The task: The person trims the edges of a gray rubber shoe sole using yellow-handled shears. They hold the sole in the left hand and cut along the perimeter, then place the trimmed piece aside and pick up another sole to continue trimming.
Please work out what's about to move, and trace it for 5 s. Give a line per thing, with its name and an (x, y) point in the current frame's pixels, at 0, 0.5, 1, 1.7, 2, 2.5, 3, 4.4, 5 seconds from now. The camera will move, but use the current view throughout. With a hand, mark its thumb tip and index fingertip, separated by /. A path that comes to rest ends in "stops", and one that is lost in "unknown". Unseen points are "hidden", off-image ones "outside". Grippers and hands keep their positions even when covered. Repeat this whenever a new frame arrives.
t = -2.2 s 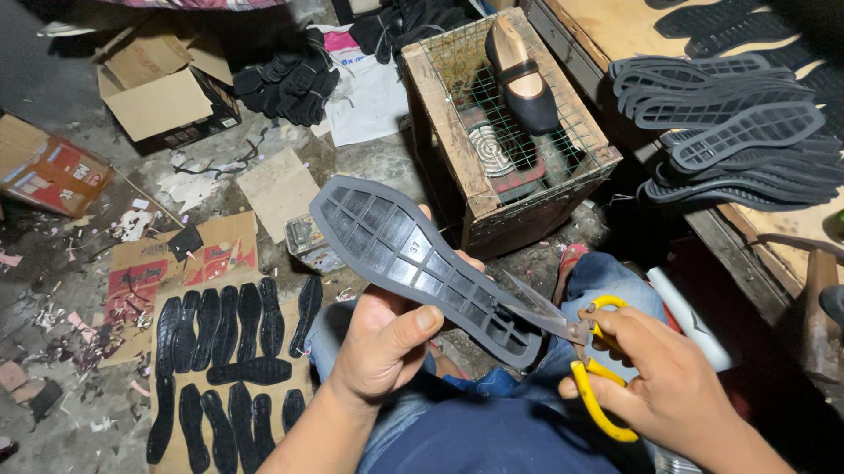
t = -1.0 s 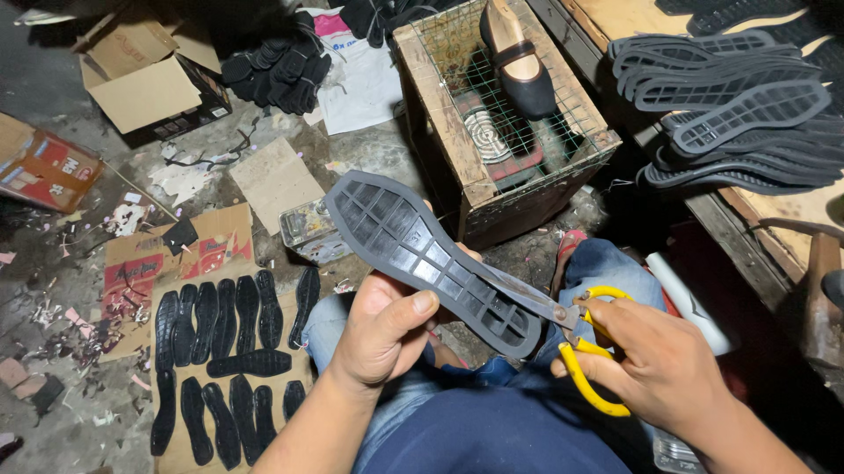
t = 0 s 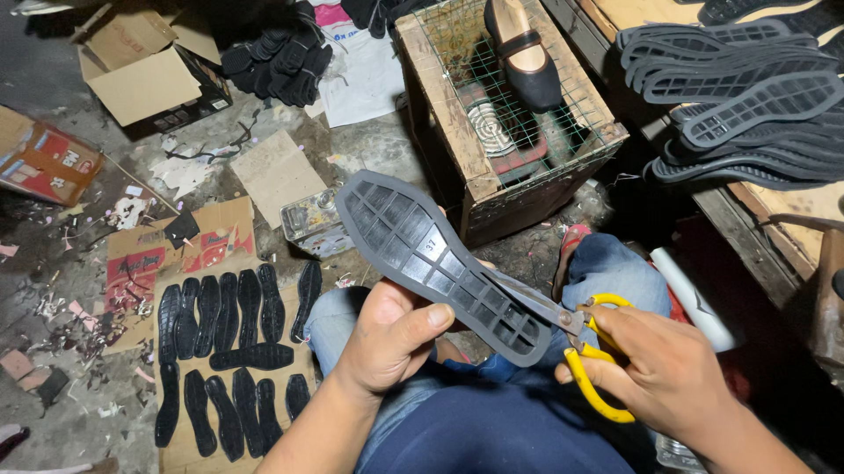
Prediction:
gray rubber shoe sole: (440, 266) (445, 268) (446, 266) (384, 261) (388, 258) (446, 271) (465, 280) stops
yellow-handled shears: (574, 323) (571, 320) (570, 316) (578, 313) (568, 315) (565, 307) (576, 308) (564, 307) (570, 312)
left hand: (442, 309)/(472, 270) (452, 318)/(473, 286) (467, 320)/(482, 282) (365, 236)/(397, 226) (367, 238)/(401, 220) (427, 263)/(438, 231) (434, 264)/(451, 236) (435, 274)/(447, 240) (437, 276)/(447, 242)
right hand: (568, 371)/(586, 323) (569, 367)/(586, 315) (569, 358)/(585, 308) (583, 362)/(577, 309) (576, 361)/(568, 311) (570, 351)/(577, 301) (573, 355)/(586, 299) (561, 353)/(580, 298) (565, 358)/(584, 309)

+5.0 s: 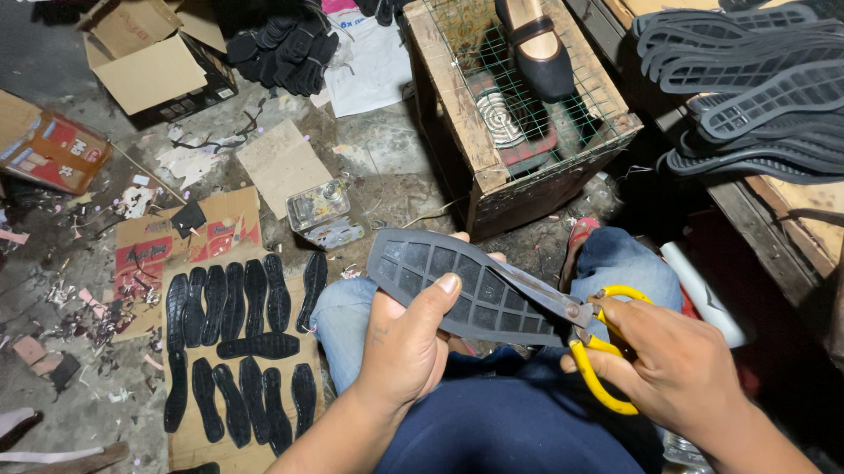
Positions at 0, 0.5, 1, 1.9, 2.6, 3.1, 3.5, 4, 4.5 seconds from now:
gray rubber shoe sole: (480, 291) (498, 301) (506, 307) (513, 313) (518, 322) (519, 333) (510, 326) (508, 333) (507, 333)
left hand: (450, 281)/(460, 245) (476, 289)/(482, 254) (484, 297)/(491, 263) (492, 307)/(502, 280) (499, 312)/(510, 296) (506, 321)/(518, 296) (464, 282)/(495, 277) (475, 290)/(505, 282) (475, 290)/(507, 288)

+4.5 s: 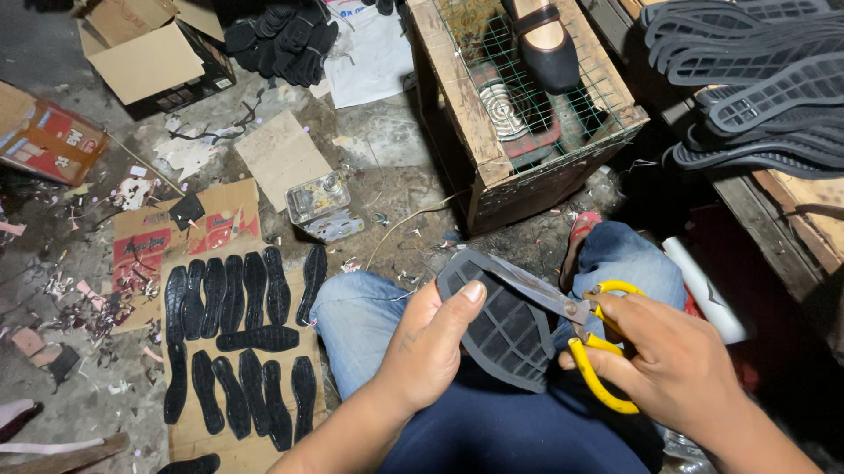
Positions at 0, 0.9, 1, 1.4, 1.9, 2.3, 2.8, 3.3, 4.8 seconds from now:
gray rubber shoe sole: (506, 332) (510, 326) (511, 327) (512, 325) (504, 325) (498, 328) (498, 338) (494, 344) (489, 349)
yellow-handled shears: (578, 312) (577, 300) (577, 300) (587, 300) (602, 286) (613, 285) (611, 288) (613, 300) (602, 302)
left hand: (473, 288)/(506, 285) (487, 284)/(519, 285) (487, 285)/(519, 286) (491, 283)/(520, 278) (501, 277)/(516, 265) (499, 282)/(509, 269) (510, 301)/(512, 288) (508, 306)/(512, 298) (508, 318)/(509, 311)
right hand: (579, 358)/(594, 307) (577, 345)/(603, 293) (577, 345)/(603, 295) (584, 342)/(607, 296) (604, 331)/(634, 278) (607, 331)/(641, 285) (616, 338)/(644, 274) (620, 348)/(642, 288) (614, 353)/(636, 289)

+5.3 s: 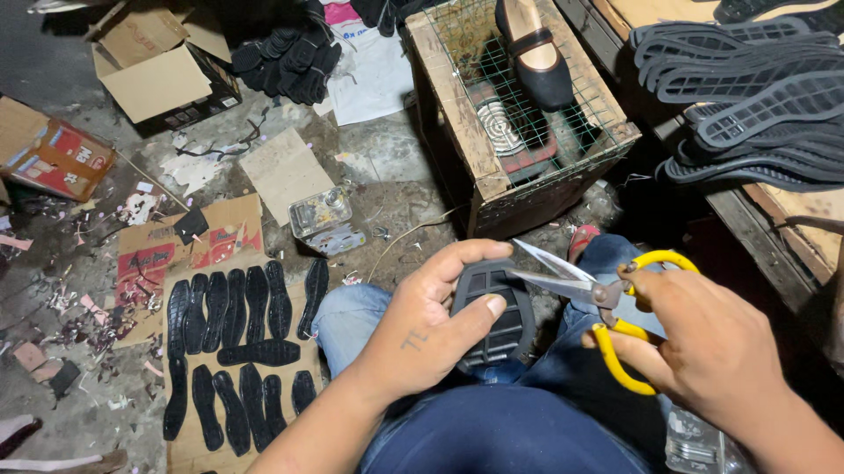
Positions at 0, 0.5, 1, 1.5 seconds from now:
gray rubber shoe sole: (498, 332) (513, 340) (498, 291) (495, 293)
yellow-handled shears: (604, 296) (597, 301) (633, 289) (609, 297)
right hand: (600, 340)/(631, 279) (603, 344)/(627, 293) (623, 327)/(635, 289) (606, 336)/(603, 299)

